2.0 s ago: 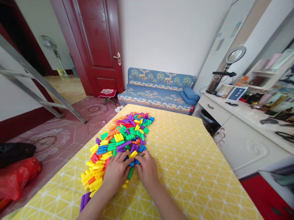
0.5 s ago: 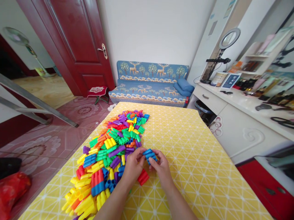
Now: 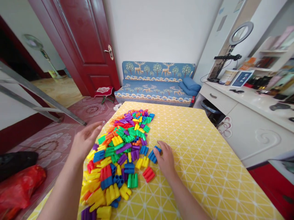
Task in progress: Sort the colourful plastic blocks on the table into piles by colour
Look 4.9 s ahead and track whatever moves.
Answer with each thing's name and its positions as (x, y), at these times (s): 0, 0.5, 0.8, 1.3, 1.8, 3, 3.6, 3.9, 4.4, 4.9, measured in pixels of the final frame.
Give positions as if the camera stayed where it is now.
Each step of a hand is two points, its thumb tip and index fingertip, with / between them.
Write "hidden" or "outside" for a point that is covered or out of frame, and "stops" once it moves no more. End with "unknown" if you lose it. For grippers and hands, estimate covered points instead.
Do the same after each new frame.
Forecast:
heap of colourful plastic blocks: (122, 153) (125, 152) (130, 153) (133, 149) (138, 144) (142, 148) (143, 145) (143, 147) (144, 145) (144, 152)
blue plastic block: (155, 154) (147, 148) (155, 155) (165, 160) (169, 161) stops
left hand: (104, 130)/(104, 126) (115, 138)/(117, 132) (129, 143)/(131, 135) (137, 132)/(141, 130) (119, 115)/(121, 114) (132, 113)/(128, 108) (144, 120)/(146, 121) (144, 113)/(143, 109) (146, 121)/(147, 120) (143, 116)/(141, 106)
right hand: (154, 149)/(156, 142) (143, 147)/(145, 137) (150, 147)/(151, 139) (168, 138)/(163, 140) (150, 117)/(155, 113) (162, 120)/(163, 119) (161, 119)/(159, 123) (155, 115)/(156, 113) (153, 114)/(151, 121) (148, 115)/(150, 107)

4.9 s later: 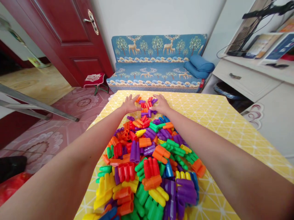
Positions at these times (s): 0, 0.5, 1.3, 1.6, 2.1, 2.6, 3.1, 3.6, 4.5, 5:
heap of colourful plastic blocks: (148, 165) (149, 165) (140, 194) (143, 187) (148, 173) (149, 175) (147, 168) (145, 170) (140, 178) (145, 165)
yellow plastic block: hidden hidden hidden hidden hidden hidden (182, 166) (180, 174) (183, 181) (179, 179)
left hand: (143, 109)/(139, 96) (146, 115)/(146, 113) outside/(129, 170) unknown
right hand: (150, 109)/(152, 97) (149, 116)/(145, 109) (151, 195)/(149, 156) outside outside (151, 173)/(151, 149) (202, 136)/(202, 128) (192, 146)/(183, 132) (209, 207)/(196, 173) (170, 116)/(171, 110)

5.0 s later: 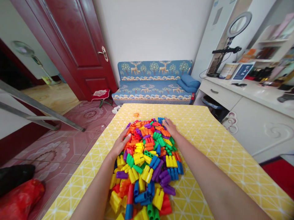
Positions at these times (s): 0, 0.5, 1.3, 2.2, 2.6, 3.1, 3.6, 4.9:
yellow plastic block: (171, 161) (171, 161) (171, 161) (168, 168) (202, 156) (214, 159) (221, 165) (221, 165)
left hand: (130, 134)/(129, 127) (123, 138)/(123, 131) (115, 157)/(120, 153) (116, 155)/(120, 151) stops
right hand: (163, 121)/(165, 118) (174, 125)/(173, 122) (182, 162)/(178, 155) (168, 172)/(169, 169) (202, 158)/(203, 153) (217, 156)/(218, 157) (149, 162)/(143, 160) unknown

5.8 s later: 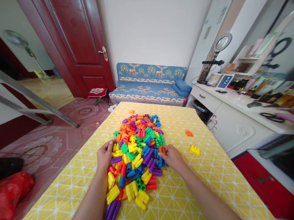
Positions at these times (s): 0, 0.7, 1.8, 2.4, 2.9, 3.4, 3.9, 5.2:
orange plastic block: (163, 150) (174, 143) (187, 132) (191, 136) stops
green plastic block: hidden hidden hidden hidden (174, 133) (174, 122) stops
right hand: (159, 153)/(161, 148) (176, 141)/(175, 140) (184, 136)/(183, 134) (160, 145)/(160, 144) (177, 132)/(178, 130) (177, 123)/(178, 122) (172, 126)/(172, 125) (176, 127)/(176, 127)

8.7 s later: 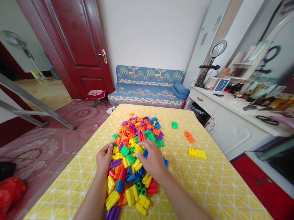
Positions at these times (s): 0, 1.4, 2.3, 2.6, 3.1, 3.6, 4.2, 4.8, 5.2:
yellow plastic block: (139, 149) (193, 160) stops
yellow plastic block: (137, 165) (134, 167) (208, 163) (204, 164) stops
yellow plastic block: hidden hidden (139, 152) (139, 152) (139, 152) (142, 153) (187, 148) stops
right hand: (139, 153)/(139, 145) (138, 164)/(131, 163) (207, 162)/(209, 161) (204, 165)/(204, 163) (150, 158)/(147, 154) (142, 154)/(140, 151) (186, 142)/(184, 143) (181, 147)/(180, 144) (129, 166)/(127, 163)

